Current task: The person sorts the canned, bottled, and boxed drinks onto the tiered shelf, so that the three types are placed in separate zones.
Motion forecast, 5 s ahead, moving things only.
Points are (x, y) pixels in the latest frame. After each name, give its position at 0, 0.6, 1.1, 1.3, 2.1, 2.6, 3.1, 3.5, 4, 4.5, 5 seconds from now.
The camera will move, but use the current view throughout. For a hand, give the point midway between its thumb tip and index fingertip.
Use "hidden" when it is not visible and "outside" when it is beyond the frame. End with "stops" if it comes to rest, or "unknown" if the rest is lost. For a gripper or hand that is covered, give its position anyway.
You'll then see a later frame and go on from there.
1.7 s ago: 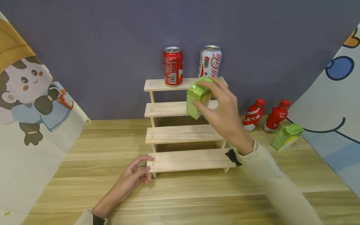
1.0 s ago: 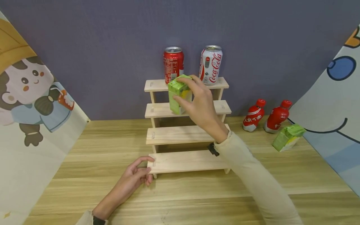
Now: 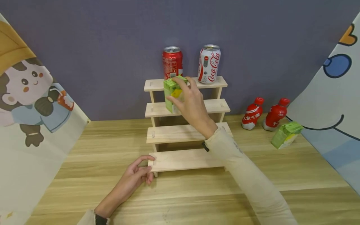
right hand: (170, 87) (174, 90) (186, 100) (192, 105) (209, 129) (224, 134) (235, 130) (256, 122) (278, 119) (287, 122) (285, 128)

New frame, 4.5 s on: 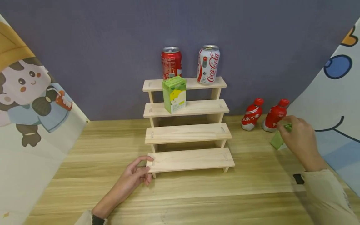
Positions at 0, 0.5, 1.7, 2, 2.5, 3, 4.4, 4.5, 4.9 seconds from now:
green juice carton: (281, 139) (280, 138) (281, 135) (281, 134) (281, 134) (280, 130) (270, 121) (270, 120) (268, 118)
right hand: (287, 123) (284, 130) (285, 129) (285, 129) (286, 128) (284, 123) (271, 117) (270, 116) (266, 115)

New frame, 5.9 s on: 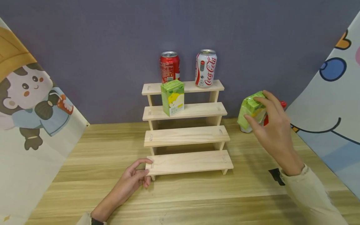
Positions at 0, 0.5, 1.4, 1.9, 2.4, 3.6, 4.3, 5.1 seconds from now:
green juice carton: (251, 111) (240, 103) (215, 96) (205, 97) stops
right hand: (254, 108) (241, 100) (214, 90) (203, 90) (201, 90) (209, 99) (224, 107) (245, 105)

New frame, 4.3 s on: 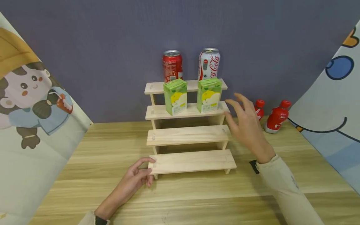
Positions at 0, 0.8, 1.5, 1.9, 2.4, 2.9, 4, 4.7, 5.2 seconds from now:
small red bottle with white lettering: (258, 111) (258, 111) (248, 117) (247, 116) (248, 115) (251, 115) (243, 115) (239, 116) (240, 117)
right hand: (228, 107) (249, 104) (258, 107) (259, 107) (258, 108) (260, 106) (250, 107) (248, 107) (248, 108)

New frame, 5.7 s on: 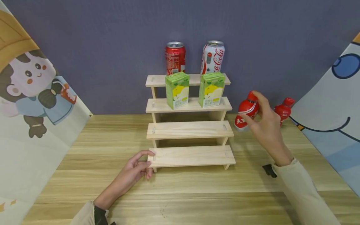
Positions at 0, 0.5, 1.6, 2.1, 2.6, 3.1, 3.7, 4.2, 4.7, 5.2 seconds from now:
small red bottle with white lettering: (247, 111) (247, 113) (209, 113) (194, 111) (183, 110) stops
right hand: (250, 104) (250, 107) (209, 107) (193, 102) (180, 102) (179, 103) (180, 103) (184, 105) (196, 110) (221, 101)

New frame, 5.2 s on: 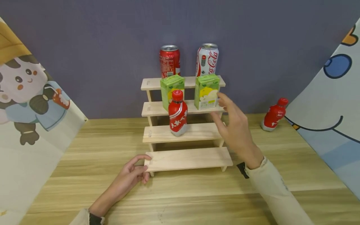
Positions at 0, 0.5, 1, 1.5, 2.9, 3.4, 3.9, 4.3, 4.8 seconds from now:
right hand: (217, 104) (235, 95) (257, 90) (277, 92) (282, 105) (282, 105) (281, 105) (282, 104) (278, 98)

